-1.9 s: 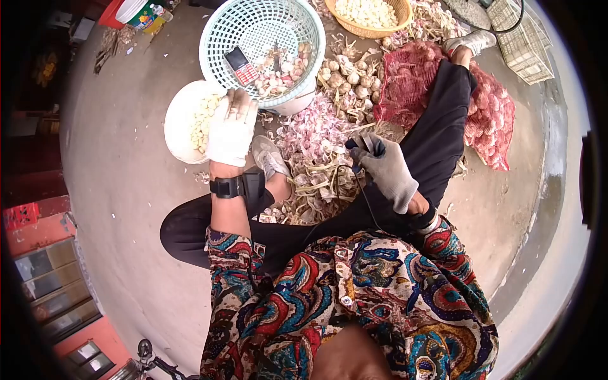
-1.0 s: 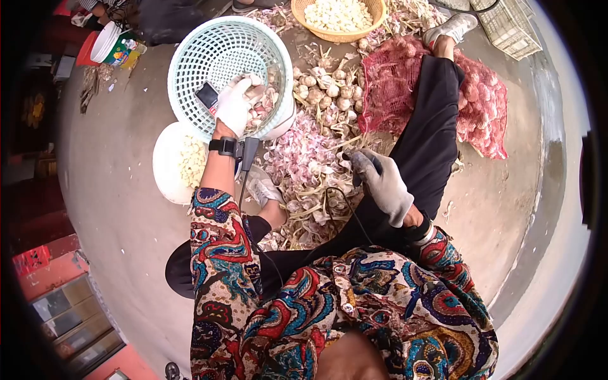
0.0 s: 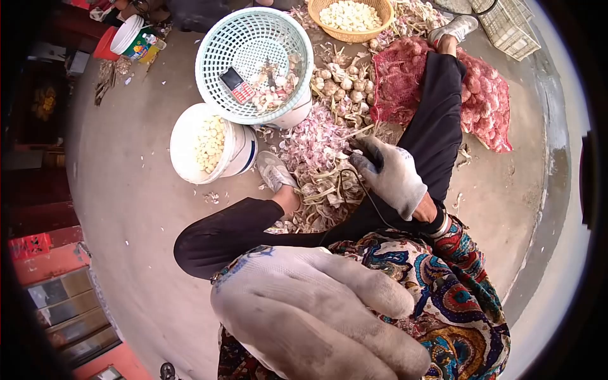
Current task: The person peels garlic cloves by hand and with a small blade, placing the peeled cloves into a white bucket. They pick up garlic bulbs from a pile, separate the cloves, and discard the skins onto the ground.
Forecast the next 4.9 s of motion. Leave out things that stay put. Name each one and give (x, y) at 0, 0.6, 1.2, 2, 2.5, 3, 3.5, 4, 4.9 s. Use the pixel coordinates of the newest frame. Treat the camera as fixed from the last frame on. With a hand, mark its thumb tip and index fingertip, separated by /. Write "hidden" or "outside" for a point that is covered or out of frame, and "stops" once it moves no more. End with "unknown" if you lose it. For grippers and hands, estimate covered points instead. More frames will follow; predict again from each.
small peeling blade: (358, 150) (357, 153) (355, 162) (370, 170) (370, 182) (370, 172) (362, 181) (365, 161) (361, 161)
garlic clove: hidden hidden (403, 343) (346, 165) (347, 185) (344, 165) (345, 170) (336, 155) (342, 164)
left hand: (305, 207)/(309, 203) (290, 202)/(291, 198) (300, 211)/(300, 207) (339, 166)/(346, 157) (342, 183)/(349, 178) (336, 162)/(344, 148) (342, 171)/(353, 155) (326, 152)/(340, 149) (338, 171)/(344, 155)
right hand: (357, 158)/(358, 143) (356, 163)/(358, 148) (354, 167)/(357, 153) (381, 180)/(373, 162) (382, 192)/(373, 183) (376, 186)/(369, 174) (365, 191)/(354, 174) (365, 165)/(360, 150) (366, 171)/(363, 162)

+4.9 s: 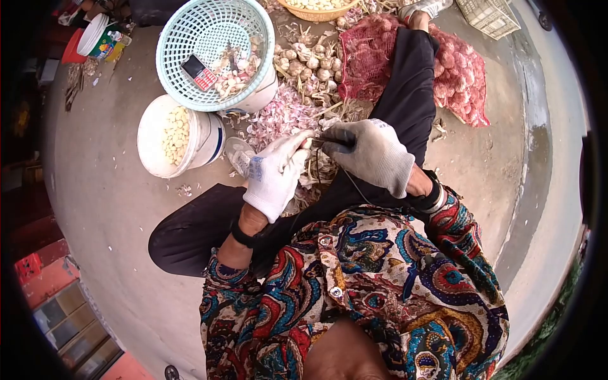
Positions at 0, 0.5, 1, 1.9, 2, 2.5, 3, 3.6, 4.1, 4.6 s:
small peeling blade: (326, 140) (332, 126) (341, 122) (343, 114) (338, 127) (330, 128) (323, 143) (341, 134) (324, 133) (334, 127)
garlic clove: (306, 143) (303, 135) (310, 136) (308, 142) (310, 143) (314, 148) (306, 143) (287, 141) hidden hidden
left hand: (303, 152)/(308, 134) (297, 139)/(302, 126) (300, 140)/(308, 127) (311, 150)/(304, 118) (313, 151)/(303, 114) (317, 157)/(307, 111) (304, 152)/(299, 111) (286, 147)/(281, 119) (199, 97)/(198, 89) (245, 54)/(236, 53)
right hand: (332, 150)/(329, 140) (317, 138)/(322, 137) (320, 134)/(328, 142) (328, 124)/(335, 123) (323, 139)/(333, 136) (320, 142)/(322, 141) (332, 147)/(336, 143) (339, 137)/(345, 135) (325, 138)/(331, 133) (331, 132)/(341, 131)

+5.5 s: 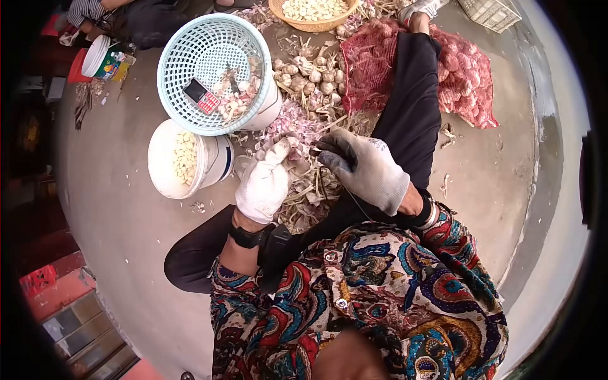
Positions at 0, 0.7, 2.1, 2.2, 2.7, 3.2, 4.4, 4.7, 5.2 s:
small peeling blade: (324, 148) (321, 191) (315, 178) (317, 182) (331, 175) (387, 212) (310, 188) (321, 173) (317, 177)
garlic clove: (290, 142) (305, 186) hidden hidden hidden hidden (290, 187) (300, 169) (301, 174)
left hand: (279, 147)/(288, 141) (303, 185)/(308, 181) unknown
right hand: (326, 157)/(326, 143) (331, 197)/(325, 182) (318, 186)/(315, 179) (319, 188)/(319, 182) (334, 183)/(336, 176) (393, 217)/(396, 210) (316, 196)/(316, 179) (325, 188)/(325, 173) (323, 185)/(320, 171)

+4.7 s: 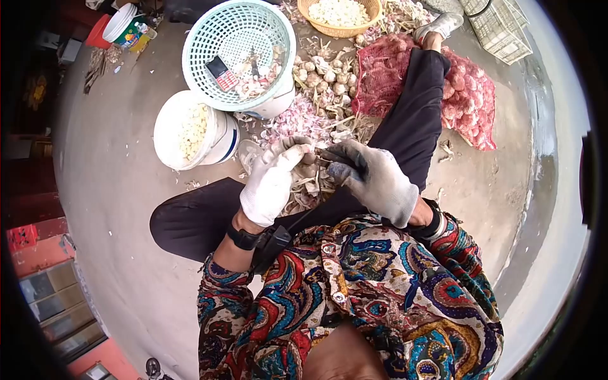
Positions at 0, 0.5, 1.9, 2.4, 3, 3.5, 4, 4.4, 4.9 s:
garlic clove: (308, 149) (308, 155) (303, 139) (314, 147) (318, 155) (302, 142) (312, 149) (311, 153) (311, 161)
left hand: (297, 150)/(306, 145) (299, 153)/(307, 151) (301, 142)/(311, 133) (306, 154)/(314, 137) (311, 163)/(319, 147) (300, 145)/(308, 135) (304, 153)/(310, 141) (302, 155)/(310, 144) (300, 158)/(311, 152)
right hand: (331, 170)/(333, 156) (329, 167)/(328, 154) (334, 158)/(330, 145) (338, 154)/(335, 145) (332, 160)/(329, 159) (336, 157)/(336, 150) (334, 158)/(331, 149) (330, 159)/(328, 153) (332, 170)/(326, 162)

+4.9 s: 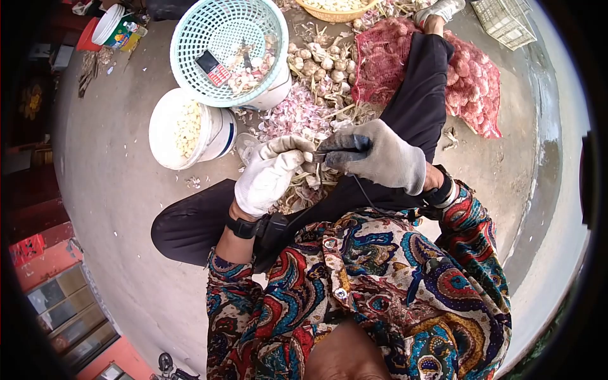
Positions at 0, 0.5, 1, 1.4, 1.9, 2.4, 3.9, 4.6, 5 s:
small peeling blade: (329, 151) (327, 144) (343, 127) (338, 134) (337, 127) (349, 102) (344, 110) (351, 124) (334, 124)
garlic clove: (308, 157) (309, 143) (299, 138) (314, 142) (314, 140) (299, 139) hidden hidden hidden
left hand: (297, 153)/(308, 147) (304, 148)/(314, 135) (291, 139)/(301, 132) (305, 142)/(313, 134) (307, 139)/(316, 132) (288, 142)/(303, 131) (215, 140)/(213, 118) (240, 72)/(231, 77) (218, 76)/(226, 65)
right hand: (330, 165)/(325, 156) (334, 155)/(328, 142) (344, 136)/(341, 124) (325, 143)/(332, 139) (320, 141)/(330, 145) (334, 114)/(338, 120) (331, 122)/(336, 128) (333, 131)/(345, 140) (326, 134)/(335, 142)

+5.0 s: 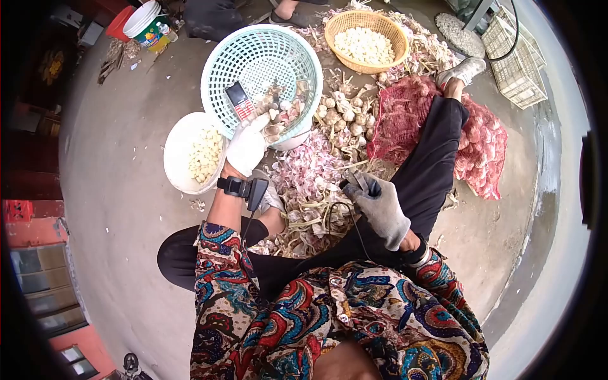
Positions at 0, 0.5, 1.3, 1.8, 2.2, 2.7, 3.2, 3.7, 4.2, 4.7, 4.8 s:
small peeling blade: (354, 180) (351, 183) (360, 181) (343, 178) (346, 190) (348, 189) (349, 188) (357, 169) (360, 174) (362, 172) (367, 170)
garlic clove: hidden hidden (272, 130) (317, 158) (330, 181) (330, 183) (329, 183) (333, 186) (341, 199) (332, 190) (328, 184)
left hand: (261, 116)/(269, 108) (253, 124)/(259, 115) (274, 137)/(275, 129) (308, 155)/(315, 153) (324, 178)/(332, 175) (313, 171)/(323, 169) (318, 182)/(330, 181) (333, 189)/(337, 171) (342, 208)/(341, 163) (324, 188)/(335, 179) (319, 183)/(327, 175)
right hand: (347, 188)/(353, 196) (345, 190)/(352, 199) (351, 185)/(357, 192) (346, 187)/(349, 170) (352, 200)/(351, 184) (356, 197)/(355, 184) (353, 199)/(350, 189) (357, 184)/(361, 172) (348, 188)/(348, 190) (347, 178)/(349, 181) (354, 176)/(357, 180)

